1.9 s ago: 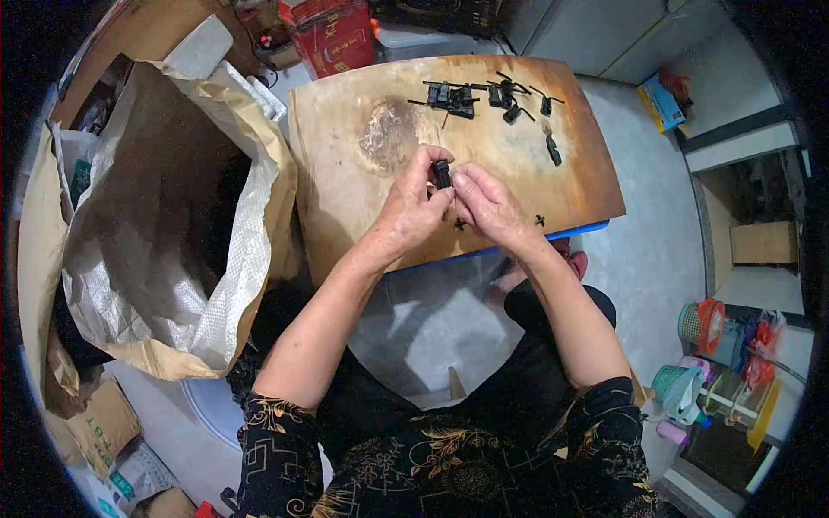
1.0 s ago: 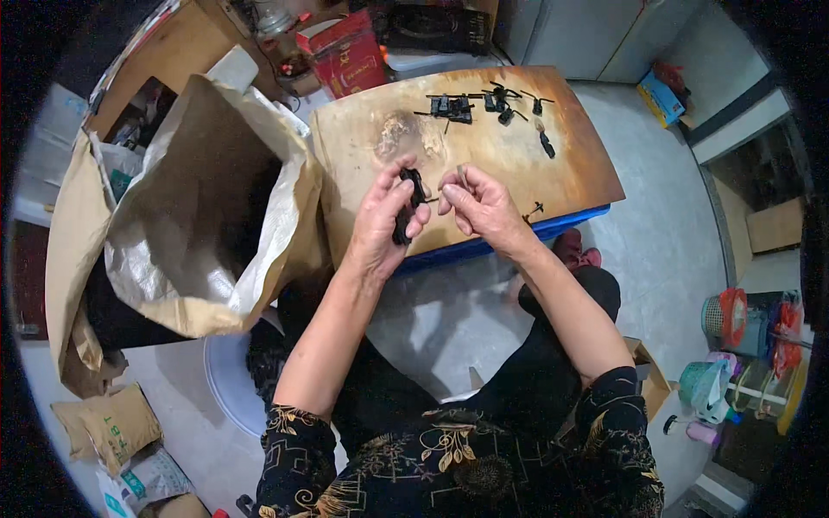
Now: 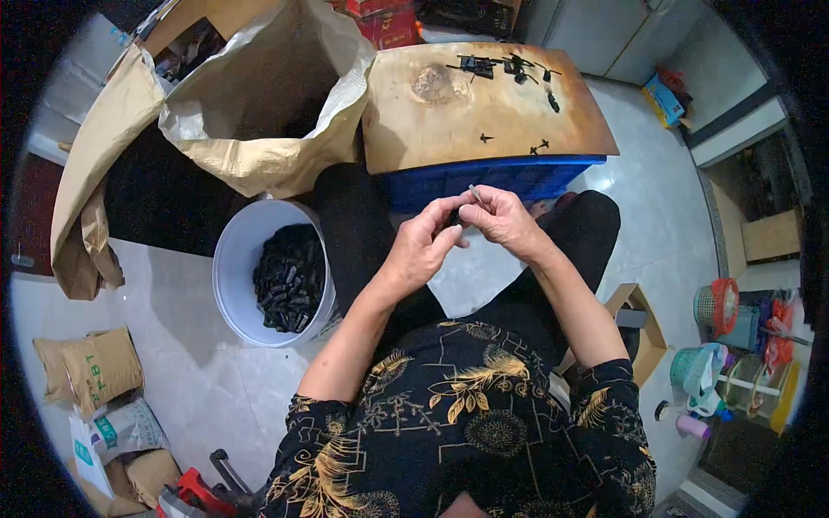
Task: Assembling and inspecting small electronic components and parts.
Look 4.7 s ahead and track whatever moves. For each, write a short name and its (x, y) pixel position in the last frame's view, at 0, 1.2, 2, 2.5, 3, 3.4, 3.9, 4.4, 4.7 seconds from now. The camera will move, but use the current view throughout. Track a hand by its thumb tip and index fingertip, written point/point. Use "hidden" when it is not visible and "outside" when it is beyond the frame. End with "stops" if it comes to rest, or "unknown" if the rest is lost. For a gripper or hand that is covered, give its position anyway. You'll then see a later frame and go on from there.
bunch of black plastic parts with stems: (516, 67) (516, 67) (513, 57) (486, 88) (468, 91) stops
cluster of black plastic clips: (475, 65) (475, 65) (475, 65) (442, 76) (425, 90) stops
left hand: (459, 226)/(467, 200) (323, 241)/(327, 219) (544, 91)/(553, 77) (486, 96)/(488, 81) (546, 113)/(552, 106) (513, 120)/(519, 103) (461, 119)/(460, 111) (477, 114)/(477, 113) (472, 126)/(475, 108)
right hand: (463, 206)/(460, 211) (429, 202)/(417, 193) (491, 161)/(489, 161) (497, 154)/(497, 146) (495, 163)/(493, 162) (492, 181)/(496, 175) (499, 135)/(500, 125) (480, 123)/(475, 119) (468, 114)/(470, 118)

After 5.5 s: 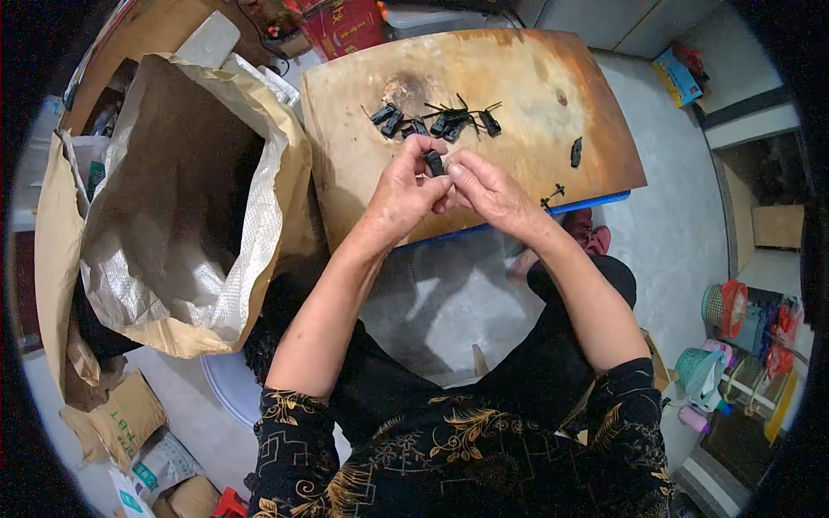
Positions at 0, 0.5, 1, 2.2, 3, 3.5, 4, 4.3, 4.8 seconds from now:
thin metal pick tool: hidden hidden hidden (468, 143) hidden hidden hidden (510, 118) hidden
small black plastic clip: (434, 163) (431, 160) (437, 148) (444, 160) (431, 145) (419, 133) (417, 162) (422, 172) (411, 187)
small black plastic clip: (490, 123) (490, 123) (490, 123) (490, 123) (490, 123) (490, 123) (490, 123) (490, 123) (487, 98)
left hand: (454, 179)/(444, 154) (446, 172)/(436, 151) (438, 141)/(437, 124) (457, 174)/(458, 140) (434, 157)/(435, 127) (418, 145)/(412, 120) (405, 136)/(408, 140) (408, 143)/(419, 150) (411, 142)/(415, 143)
right hand: (454, 162)/(448, 177) (445, 164)/(442, 163) (467, 151)/(456, 152) (453, 149)/(454, 158) (436, 148)/(426, 147) (449, 128)/(440, 122) (496, 133)/(504, 123) (500, 124)/(508, 116) (497, 111)/(504, 97)

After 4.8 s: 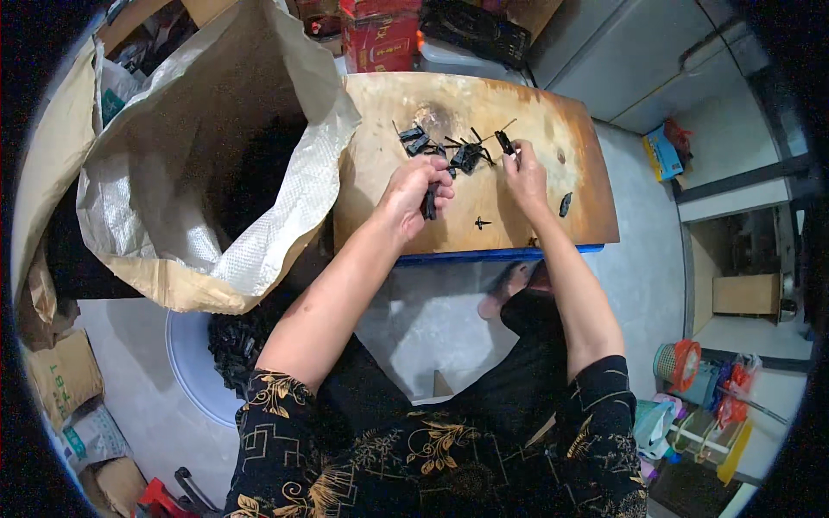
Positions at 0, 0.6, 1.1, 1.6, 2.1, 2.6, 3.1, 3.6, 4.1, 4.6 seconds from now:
small black plastic clip: (429, 202) (437, 233) (449, 234) (446, 228) (443, 222) (440, 216) hidden hidden hidden hidden
small black plastic clip: (504, 142) (477, 210) (477, 187) (478, 191) (473, 182) (466, 181) (493, 198) (497, 187) (481, 185) hidden
left hand: (439, 162)/(441, 165) (475, 191)/(491, 200) (490, 202)/(486, 182) (488, 206)/(484, 187) (476, 197)/(476, 174) (469, 173)/(478, 160) (500, 207)/(504, 184) (496, 197)/(499, 172) (479, 195)/(486, 175) (320, 302)/(331, 275)
right hand: (507, 156)/(515, 145) (494, 208)/(481, 186) (497, 197)/(486, 204) (491, 199)/(484, 205) (487, 188)/(481, 189) (497, 184)/(490, 187) (503, 193)/(494, 197) (507, 191)/(493, 205) (487, 191)/(475, 190) (483, 179)/(484, 175)

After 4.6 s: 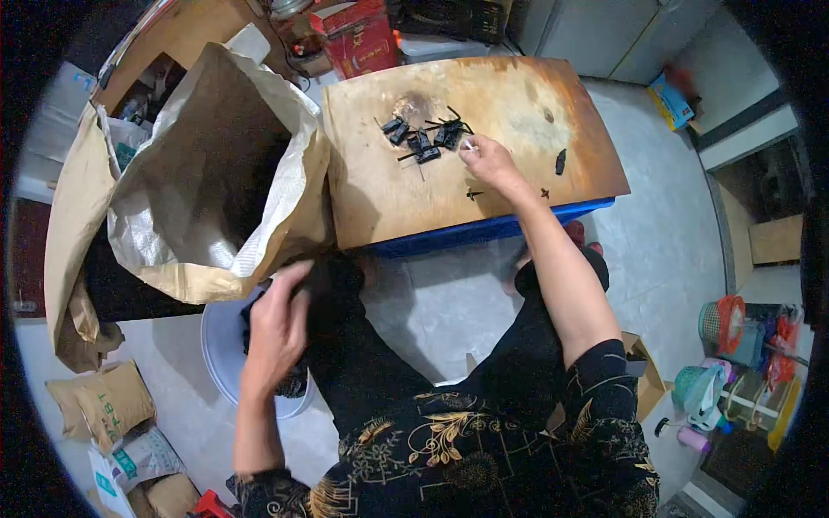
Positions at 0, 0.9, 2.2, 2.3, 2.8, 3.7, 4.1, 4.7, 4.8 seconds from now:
small black plastic clip: (426, 153) (397, 151) (389, 115) (393, 114) (426, 127) (416, 108) (387, 135) (416, 138) (423, 132)
left hand: (302, 292)/(306, 266) (368, 138)/(365, 132) (419, 135)/(419, 124) (423, 136)/(422, 125) (447, 163)/(441, 145) (415, 130)/(414, 113) (404, 149)/(415, 131) (435, 170)/(443, 146) (438, 164)/(445, 141)
right hand: (458, 152)/(460, 149) (430, 154)/(433, 146) (438, 164)/(426, 150) (439, 164)/(427, 151) (452, 155)/(446, 162) (446, 136)/(439, 136) (425, 142)/(421, 143) (436, 150)/(432, 151) (444, 143)/(436, 145)

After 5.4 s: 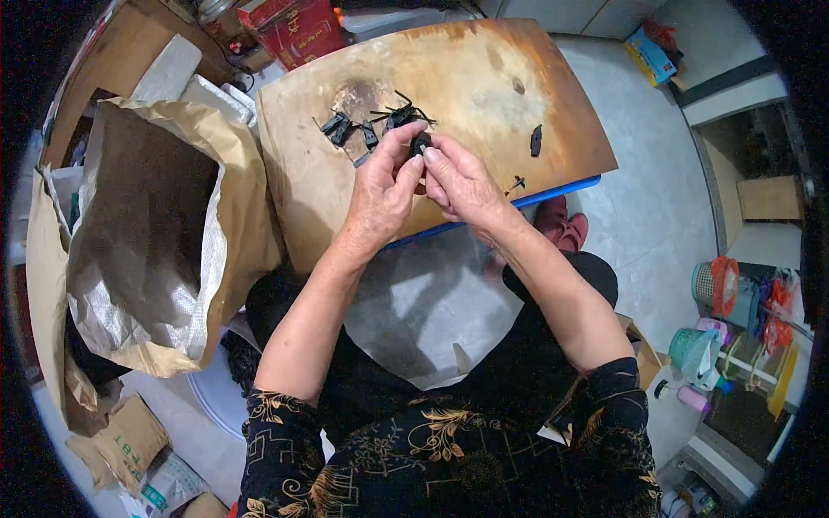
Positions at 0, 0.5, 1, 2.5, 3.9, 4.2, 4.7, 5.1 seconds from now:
small black plastic clip: (421, 142) (398, 137) (372, 149) (317, 147) (398, 174) (398, 172) (393, 170) (386, 173)
small black plastic clip: hidden hidden hidden (390, 138) (427, 155) (427, 154) (418, 148) (418, 159)
left hand: (419, 159)/(426, 130) (403, 153)/(404, 125) (380, 161)/(381, 132) (284, 130)/(312, 125) (432, 172)/(430, 146) (433, 169)/(431, 144) (423, 164)/(423, 137) (413, 171)/(418, 146)
right hand: (428, 150)/(413, 145) (408, 141)/(396, 142) (381, 145)/(369, 145) (400, 150)/(391, 133) (448, 160)/(436, 150) (437, 158)/(423, 153) (425, 156)/(414, 150) (424, 164)/(410, 162)

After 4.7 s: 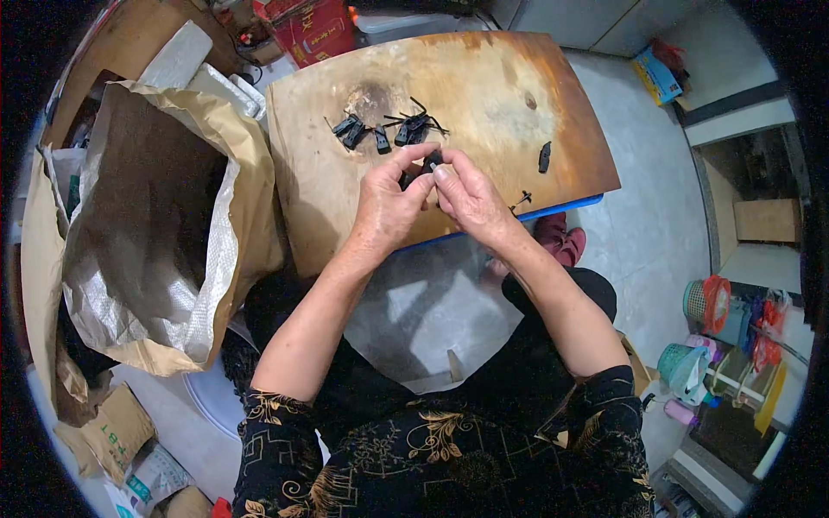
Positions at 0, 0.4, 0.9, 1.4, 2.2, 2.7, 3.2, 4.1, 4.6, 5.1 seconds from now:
thin metal pick tool: hidden hidden hidden (457, 142) (449, 161) hidden hidden hidden hidden hidden
small black plastic clip: (405, 179) (399, 182) (390, 185) (380, 189) (407, 190) (405, 189) (402, 190) (407, 186) (403, 181) (403, 190)
small black plastic clip: (433, 159) (431, 170) (412, 149) (405, 155) (424, 172) (422, 173) (418, 177) (421, 171) (420, 164) (424, 174)
left hand: (437, 175)/(437, 149) (426, 181)/(433, 157) (416, 164)/(415, 134) (399, 154)/(404, 128) (438, 191)/(435, 160) (437, 189)/(429, 164) (436, 190)/(426, 171) (435, 185)/(429, 165) (434, 174)/(427, 155) (436, 190)/(435, 165)
right hand: (439, 168)/(427, 161) (438, 175)/(423, 172) (424, 157)/(414, 146) (442, 150)/(432, 145) (434, 173)/(430, 176) (447, 163)/(437, 185) (436, 182)/(437, 199) (441, 179)/(438, 187) (442, 175)/(432, 179) (441, 184)/(431, 185)

